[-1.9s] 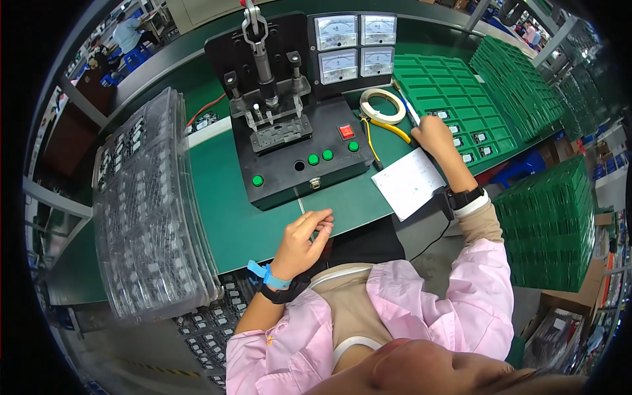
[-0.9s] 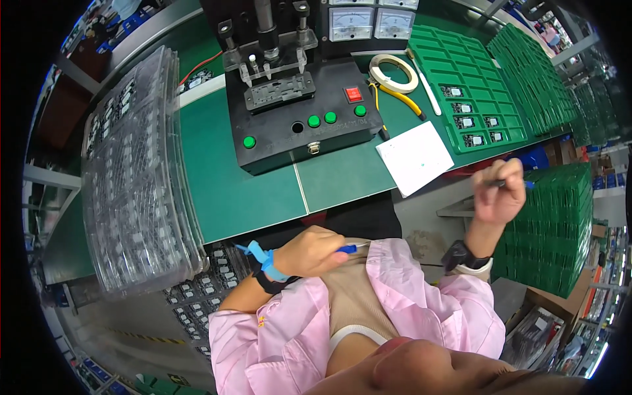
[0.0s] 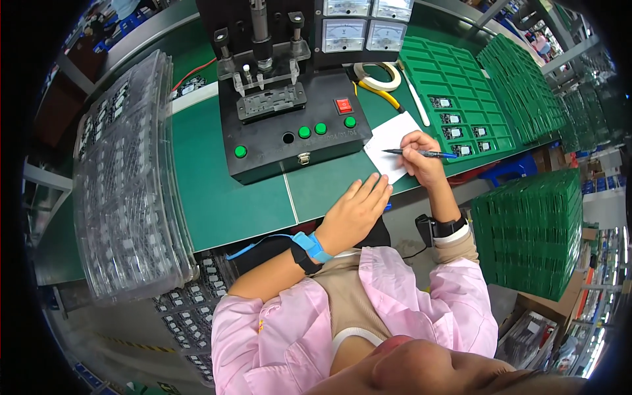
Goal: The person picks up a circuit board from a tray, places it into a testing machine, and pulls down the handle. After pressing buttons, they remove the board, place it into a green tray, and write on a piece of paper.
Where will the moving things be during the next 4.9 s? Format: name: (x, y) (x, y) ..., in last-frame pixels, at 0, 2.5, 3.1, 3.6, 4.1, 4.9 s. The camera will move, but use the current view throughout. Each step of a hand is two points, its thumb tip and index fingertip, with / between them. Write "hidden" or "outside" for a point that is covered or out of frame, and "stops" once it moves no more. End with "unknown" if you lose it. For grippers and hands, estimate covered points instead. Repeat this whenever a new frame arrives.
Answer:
blue and black pen: (421, 153) (416, 154) (412, 152) (404, 144) (393, 129) (414, 157)
blue pen cap: (388, 207) (389, 208) (384, 208) (376, 206) (366, 198) (388, 210)
left hand: (380, 211)/(389, 188) (378, 212)/(391, 188) (373, 211)/(390, 190) (370, 211)/(388, 192) (362, 202)/(381, 183) (374, 213)/(390, 191)
right hand: (405, 150)/(402, 145) (399, 147)/(409, 156) (396, 147)/(406, 155) (391, 142)/(400, 151) (384, 134)/(395, 143) (397, 149)/(407, 158)

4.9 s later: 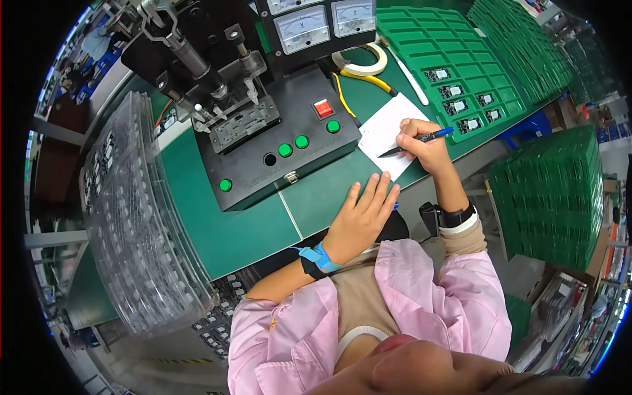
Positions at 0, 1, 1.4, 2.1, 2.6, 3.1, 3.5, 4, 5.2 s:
blue and black pen: (417, 142) (417, 208) (396, 237) (393, 72) (396, 83) stops
blue pen cap: (396, 205) (361, 237) (365, 252) (394, 66) stops
left hand: (383, 210)/(395, 186) (367, 245)/(352, 240) (369, 256)/(355, 248) unknown
right hand: (396, 138)/(408, 146) (428, 190)/(409, 206) (369, 240)/(369, 245) (409, 103)/(388, 80) (392, 108)/(385, 102) (387, 106)/(383, 103) (387, 105)/(384, 105) (415, 94)/(409, 92) (260, 120)/(248, 112)

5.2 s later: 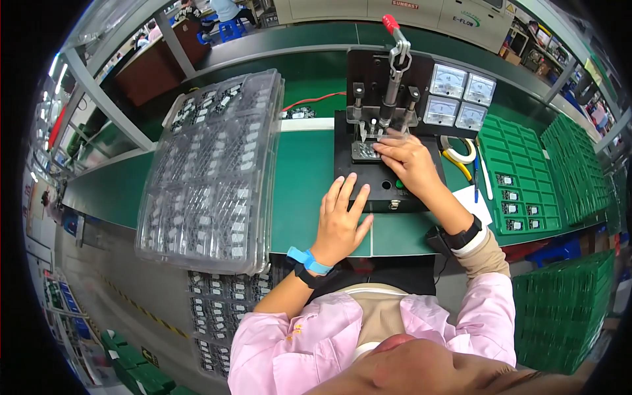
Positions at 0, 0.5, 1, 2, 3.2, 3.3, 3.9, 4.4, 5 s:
right hand: (385, 155)/(380, 145) (382, 170)/(376, 144) (379, 179)/(372, 151) (416, 192)/(434, 162) (364, 164)/(367, 132) (358, 165)/(359, 135) (391, 132)/(383, 104) (387, 151)/(371, 141) (405, 172)/(395, 158)

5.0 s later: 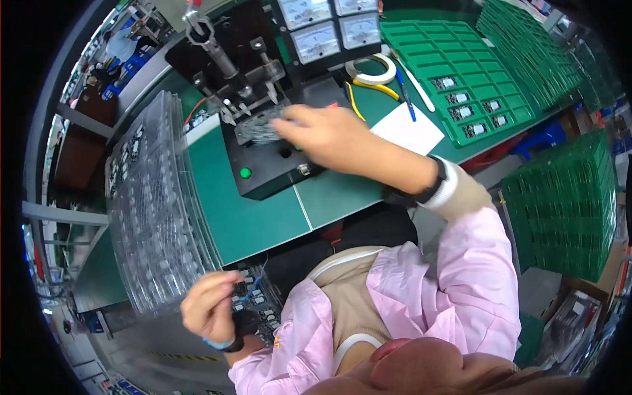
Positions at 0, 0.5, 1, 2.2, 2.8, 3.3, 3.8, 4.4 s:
red clamp handle: (194, 2) (194, 2) (194, 2) (194, 2) (194, 2) (194, 2) (243, 81) (191, 3)
small circuit board: hidden hidden hidden (252, 215) (256, 123) (247, 128) (256, 125) (256, 125)
left hand: (228, 292)/(227, 284) (91, 139)/(98, 130) (129, 176)/(130, 171) (260, 222)/(252, 202) (275, 198)/(256, 171) unknown
right hand: (305, 127)/(284, 119) (450, 69)/(442, 61) (483, 135)/(480, 129) (280, 233)/(259, 217) (281, 121)/(264, 113) (283, 131)/(266, 112) (205, 69)/(183, 57) (307, 176)/(307, 136)

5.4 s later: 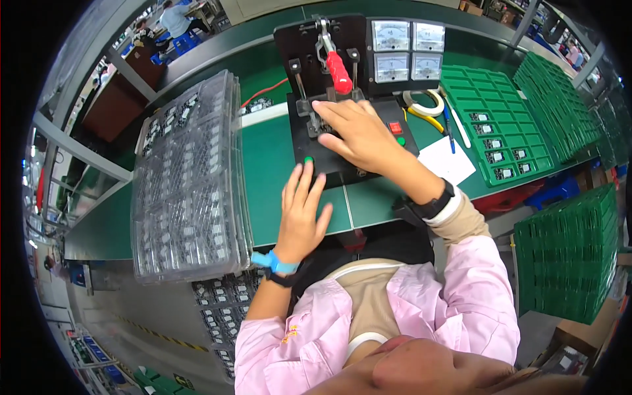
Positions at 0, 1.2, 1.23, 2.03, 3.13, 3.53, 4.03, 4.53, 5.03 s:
small circuit board: hidden (327, 122) (325, 122) (477, 96) (465, 101) stops
small circuit board: hidden hidden hidden (130, 124) (331, 122) (336, 122) stops
left hand: (325, 208)/(323, 183) (148, 144)/(148, 141) (144, 148)/(143, 147) (123, 131)/(121, 131) (331, 197)/(326, 165) (330, 197)/(323, 166) unknown
right hand: (325, 136)/(317, 102) (352, 132)/(339, 118) (348, 133)/(335, 118) (482, 99)/(477, 94) (348, 128)/(335, 114) (353, 117)/(346, 91) (364, 122)/(351, 82) (364, 176)/(369, 145) (367, 142)/(374, 108)

